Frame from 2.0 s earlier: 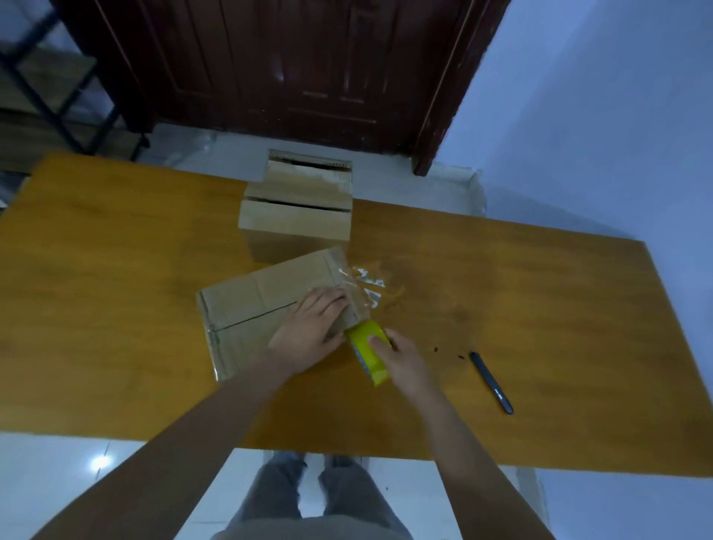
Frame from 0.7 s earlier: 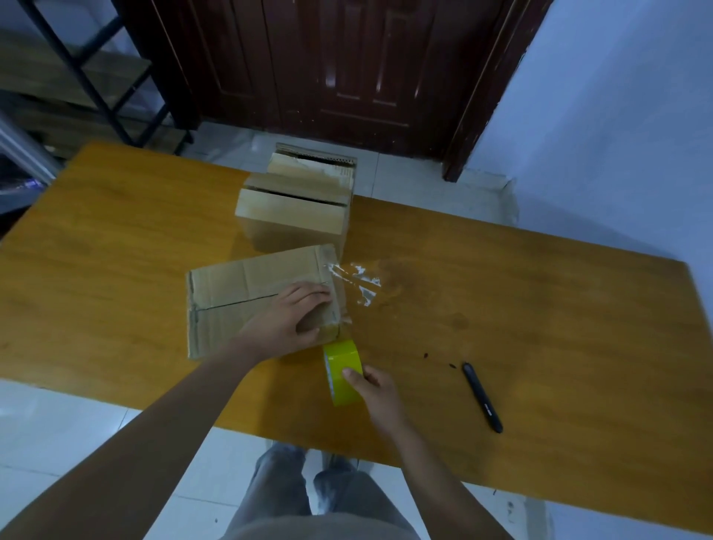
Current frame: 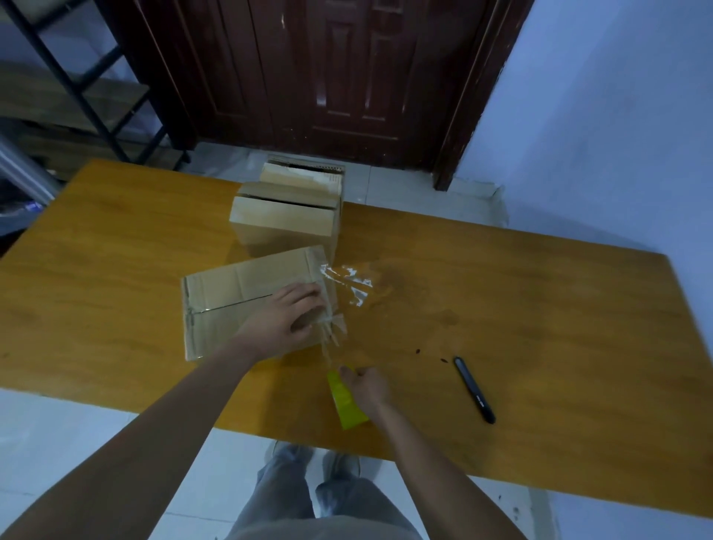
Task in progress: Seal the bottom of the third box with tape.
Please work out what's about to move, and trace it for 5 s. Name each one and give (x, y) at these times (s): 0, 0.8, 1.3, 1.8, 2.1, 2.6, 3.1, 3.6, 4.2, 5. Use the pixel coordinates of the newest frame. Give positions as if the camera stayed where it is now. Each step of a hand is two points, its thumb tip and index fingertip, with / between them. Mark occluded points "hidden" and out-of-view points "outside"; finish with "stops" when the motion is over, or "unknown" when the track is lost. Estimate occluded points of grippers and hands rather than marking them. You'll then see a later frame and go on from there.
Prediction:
black utility knife: (475, 390) (475, 390) (446, 355) (363, 355) (362, 354) (389, 346) (443, 372) (447, 382) stops
left hand: (312, 326)/(324, 303) (342, 394)/(315, 312) (347, 391)/(322, 307) (346, 383)/(320, 301) (346, 384)/(320, 303) (348, 381)/(322, 301) (349, 388)/(318, 305) (345, 391)/(319, 306) (328, 325)/(321, 311) (318, 325)/(316, 310)
right hand: (339, 365)/(357, 387) (417, 357)/(417, 365) (447, 361)/(449, 363) (361, 352)/(360, 348) (363, 351)/(363, 350) (393, 344)/(396, 348) (441, 372)/(445, 364) (337, 352)/(336, 346) (332, 355)/(333, 352) (345, 359)/(339, 361)

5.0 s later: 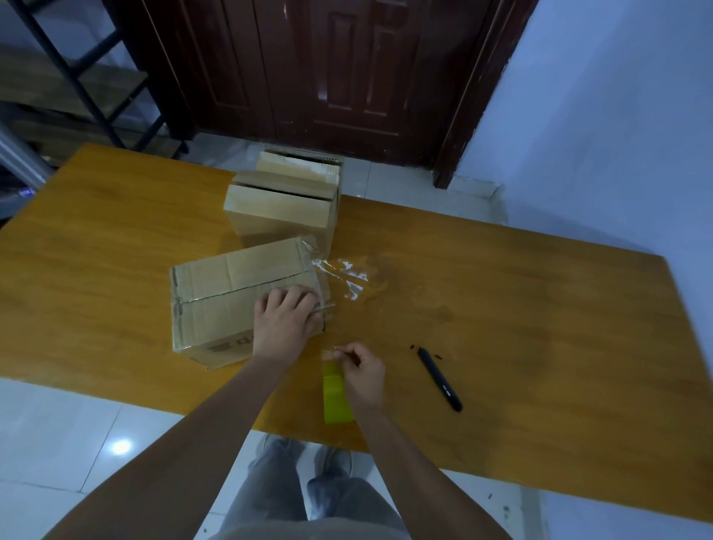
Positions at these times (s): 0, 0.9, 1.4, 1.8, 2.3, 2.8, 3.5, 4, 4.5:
taped cardboard box: (247, 302) (245, 302) (229, 307) (234, 312) (233, 310) (236, 306) (233, 306) (236, 306) (231, 310)
yellow tape roll: (338, 392) (348, 382) (345, 359) (342, 341) (345, 322) (381, 376) (362, 351) stops
left hand: (311, 318)/(310, 302) (307, 334)/(302, 306) (297, 299)/(289, 285) (281, 240)/(289, 245) (292, 246)/(290, 255) (290, 240)/(282, 242) (279, 268)/(271, 267) stops
right hand: (338, 353)/(332, 355) (351, 345)/(346, 346) (356, 327)/(350, 330) (362, 324)/(358, 327) (369, 319)/(363, 318) (381, 359)/(382, 364) (356, 321)/(350, 325) (365, 317)/(358, 297) (350, 285)/(350, 277)

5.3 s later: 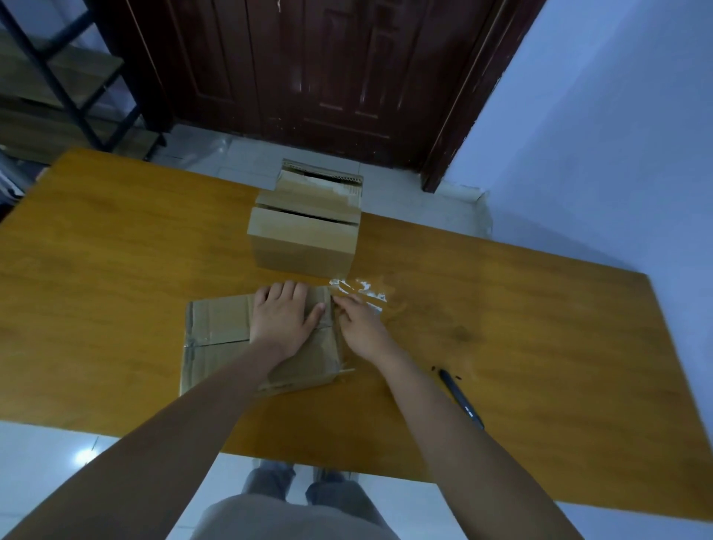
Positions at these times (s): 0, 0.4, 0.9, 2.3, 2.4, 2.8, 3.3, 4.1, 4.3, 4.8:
left hand: (321, 301)/(300, 295) (322, 301)/(302, 296) (322, 302)/(302, 296) (321, 302)/(310, 288) (323, 303)/(310, 288) (324, 302)/(311, 290) (325, 302)/(311, 289) (324, 304)/(308, 288) (324, 303)/(309, 288) (305, 285)/(296, 265)
right hand: (338, 310)/(332, 295) (335, 288)/(320, 274) (334, 292)/(328, 294) (342, 355)/(333, 322) (343, 353)/(333, 321) (351, 388)/(351, 373) (349, 378)/(353, 384) (348, 371)/(354, 371) (344, 370)/(355, 360) (351, 344)/(358, 344)

